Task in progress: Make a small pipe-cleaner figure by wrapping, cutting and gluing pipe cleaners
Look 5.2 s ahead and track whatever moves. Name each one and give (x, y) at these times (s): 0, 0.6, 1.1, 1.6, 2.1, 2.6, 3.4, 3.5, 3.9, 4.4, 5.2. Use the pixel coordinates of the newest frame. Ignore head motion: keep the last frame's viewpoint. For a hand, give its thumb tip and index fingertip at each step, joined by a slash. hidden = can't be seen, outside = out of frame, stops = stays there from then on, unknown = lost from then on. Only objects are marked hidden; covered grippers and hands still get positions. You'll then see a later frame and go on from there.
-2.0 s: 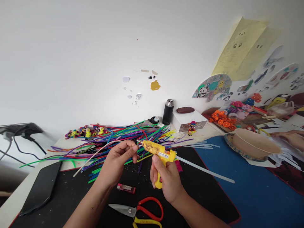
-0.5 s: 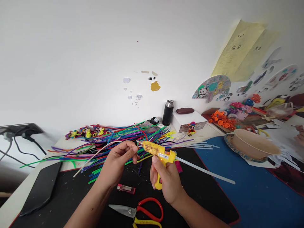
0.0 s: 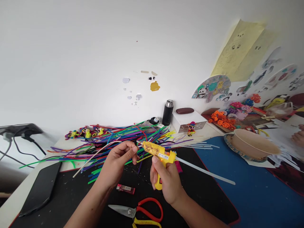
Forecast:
yellow hot glue gun: (161, 156) (161, 155) (161, 156) (161, 156) (161, 157) (156, 161) (93, 213) (88, 219) (106, 214) stops
folded black pipe cleaner piece: (138, 146) (138, 146) (138, 146) (138, 147) (138, 147) (119, 137) (102, 132) (98, 131) (88, 128) (104, 130) (120, 135)
left hand: (138, 146)/(135, 152) (138, 147)/(136, 153) (138, 146)/(136, 152) (138, 147)/(135, 153) (138, 146)/(136, 152) (121, 138)/(119, 141) unknown
right hand: (153, 155)/(154, 178) (153, 155)/(155, 179) (154, 154)/(155, 180) (153, 156)/(155, 180) (153, 156)/(156, 181) (151, 161)/(146, 174) outside/(104, 208) outside/(100, 208) (141, 171)/(141, 174) (157, 164)/(157, 163) (157, 163)/(156, 164)

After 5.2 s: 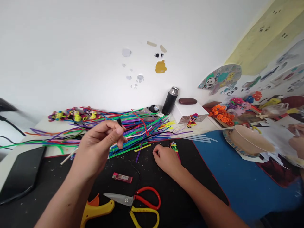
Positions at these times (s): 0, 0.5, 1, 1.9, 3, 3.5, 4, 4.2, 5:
folded black pipe cleaner piece: (120, 123) (134, 132) (140, 134) (143, 137) stops
short black pipe cleaner snippet: (153, 153) (142, 141) (145, 135) hidden hidden hidden hidden hidden hidden
left hand: (123, 128)/(120, 133) (135, 134)/(131, 142) (143, 139)/(138, 145) (144, 140)/(141, 147) (146, 142)/(143, 148) stops
right hand: (156, 153)/(154, 154) (142, 141)/(143, 144) (148, 134)/(147, 138) (147, 134)/(148, 139) (148, 135)/(148, 141) (147, 136)/(147, 140) (149, 135)/(148, 140) (148, 136)/(148, 140) (148, 137)/(147, 139)

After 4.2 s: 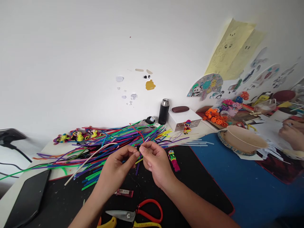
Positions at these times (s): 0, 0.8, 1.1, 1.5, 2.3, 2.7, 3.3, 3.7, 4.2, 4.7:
right hand: (140, 146)/(142, 150) (140, 147)/(142, 150) (141, 146)/(141, 149) (141, 147)/(142, 150) (144, 145)/(143, 149) (147, 143)/(140, 145) (147, 144)/(139, 149) (145, 145)/(140, 147) (140, 150)/(141, 151) (140, 151)/(141, 152)

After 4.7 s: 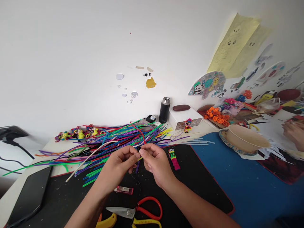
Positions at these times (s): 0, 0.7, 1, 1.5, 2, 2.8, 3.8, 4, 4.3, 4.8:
folded black pipe cleaner piece: (139, 149) (139, 149) (140, 149) (139, 150) (126, 159) (122, 162) (130, 151) (133, 145) (140, 148) (139, 149)
left hand: (143, 153)/(138, 161) (143, 152)/(139, 160) (146, 155)/(141, 161) (120, 135)/(138, 139) (118, 138)/(137, 135) (113, 136)/(129, 132) (119, 135)/(127, 136) (121, 138)/(124, 138) (131, 147)/(131, 143) (135, 150)/(135, 148)
right hand: (140, 149)/(141, 151) (141, 149)/(140, 151) (141, 149)/(141, 151) (140, 149)/(141, 153) (124, 159)/(128, 163) (127, 161)/(127, 161) (132, 150)/(135, 153) (136, 146)/(137, 149) (142, 148)/(142, 152) (142, 149)/(143, 153)

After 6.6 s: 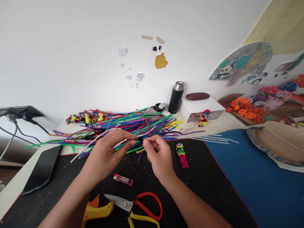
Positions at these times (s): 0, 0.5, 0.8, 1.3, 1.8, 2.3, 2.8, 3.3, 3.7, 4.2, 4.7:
left hand: (136, 141)/(136, 140) (136, 138)/(135, 135) (137, 136)/(136, 144) (140, 139)/(136, 148) (140, 138)/(135, 148) (140, 139)/(135, 147) (141, 140)/(134, 147) stops
right hand: (144, 139)/(146, 145) (144, 139)/(145, 145) (142, 142)/(143, 147) (140, 144)/(142, 149) (140, 144)/(142, 149) (141, 142)/(143, 147) (140, 143)/(141, 148) (143, 139)/(142, 145) (140, 142)/(140, 147) stops

